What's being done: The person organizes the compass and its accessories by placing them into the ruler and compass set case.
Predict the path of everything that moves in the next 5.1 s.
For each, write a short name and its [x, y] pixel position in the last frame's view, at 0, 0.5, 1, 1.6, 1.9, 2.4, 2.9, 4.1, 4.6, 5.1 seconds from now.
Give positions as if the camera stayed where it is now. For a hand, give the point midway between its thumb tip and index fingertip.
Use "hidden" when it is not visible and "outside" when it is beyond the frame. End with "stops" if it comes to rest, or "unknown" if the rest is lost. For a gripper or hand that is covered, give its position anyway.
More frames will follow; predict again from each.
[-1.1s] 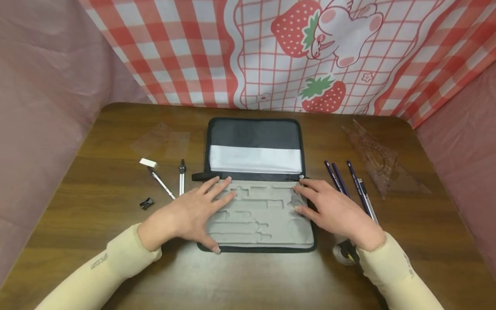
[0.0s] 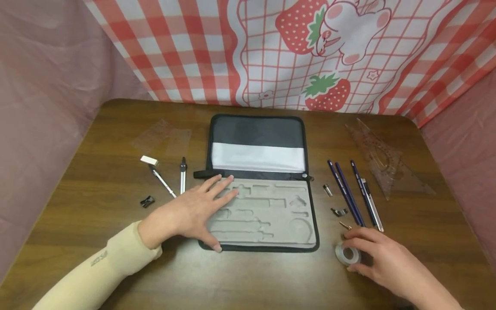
roll of clear tape: [348, 253] [336, 236] [298, 226] stops
right hand: [349, 257] [336, 239] [301, 228] [299, 230] [299, 230] [311, 226] [309, 225] [348, 220] [351, 226] [350, 225]

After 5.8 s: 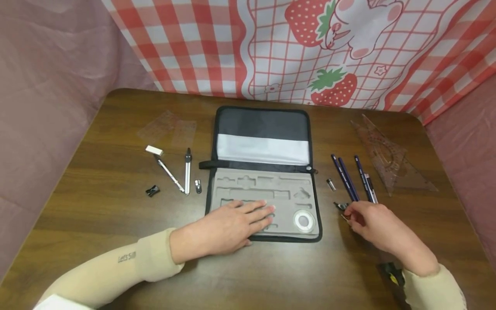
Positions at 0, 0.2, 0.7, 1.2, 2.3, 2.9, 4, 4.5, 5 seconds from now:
black angled compass adapter: [340, 206] [340, 206] [342, 204] [331, 197] [301, 192] stops
left hand: [267, 231] [268, 231] [268, 230] [269, 230] [291, 200] [292, 204] [248, 219] [238, 215] [231, 194]
right hand: [351, 219] [350, 216] [347, 206] [335, 198] [306, 189] [309, 192] [350, 187] [349, 192] [352, 191]

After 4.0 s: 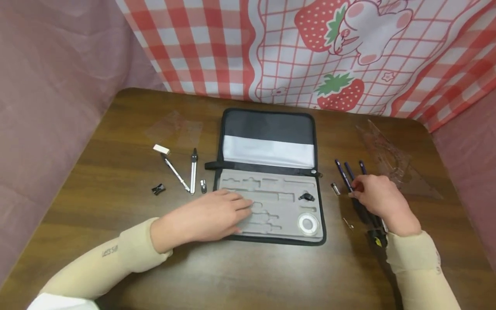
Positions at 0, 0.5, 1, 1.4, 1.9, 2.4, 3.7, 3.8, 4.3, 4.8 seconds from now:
dark blue pencil: [351, 190] [350, 194] [352, 192] [319, 185] [260, 193] [255, 191] [262, 190] stops
left hand: [252, 220] [243, 215] [237, 195] [238, 187] [238, 192] [236, 193] [242, 212] [242, 215] [243, 215] [246, 219]
right hand: [354, 192] [353, 197] [356, 196] [327, 191] [270, 195] [267, 194] [321, 182] [329, 186] [322, 209] [355, 189]

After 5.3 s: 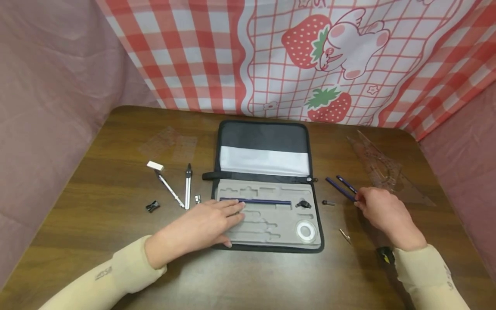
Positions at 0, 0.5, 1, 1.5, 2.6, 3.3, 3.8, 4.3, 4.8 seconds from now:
dark blue pencil: [355, 200] [357, 202] [310, 198] [257, 205] [257, 203] stops
dark blue pencil with white lettering: [349, 186] [349, 186] [349, 186] [349, 186] [349, 186] [349, 186] [358, 201] [351, 191] [268, 204]
left hand: [243, 230] [229, 201] [226, 199] [230, 203] [232, 214] stops
right hand: [360, 203] [361, 205] [319, 203] [269, 201] [275, 197] [359, 197] [363, 200] [355, 191] [289, 203]

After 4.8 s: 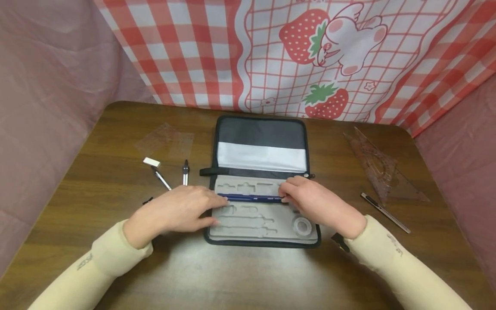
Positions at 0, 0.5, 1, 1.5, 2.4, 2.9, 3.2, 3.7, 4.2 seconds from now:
dark blue pencil with white lettering: [267, 199] [254, 202] [250, 201] [247, 200] [253, 201] stops
right hand: [287, 199] [263, 200] unknown

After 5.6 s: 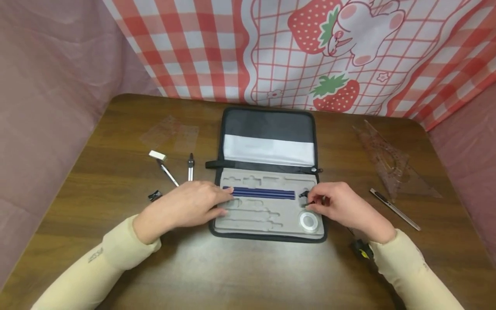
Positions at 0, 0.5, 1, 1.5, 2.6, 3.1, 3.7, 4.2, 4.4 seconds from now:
silver utility knife: [394, 209] [394, 209] [394, 209] [394, 209] [394, 209] [394, 209] [394, 209] [389, 207] [375, 202]
right hand: [313, 207] [313, 207] [316, 208] [322, 204] [318, 210] [325, 205] [389, 201] [385, 203] [373, 198]

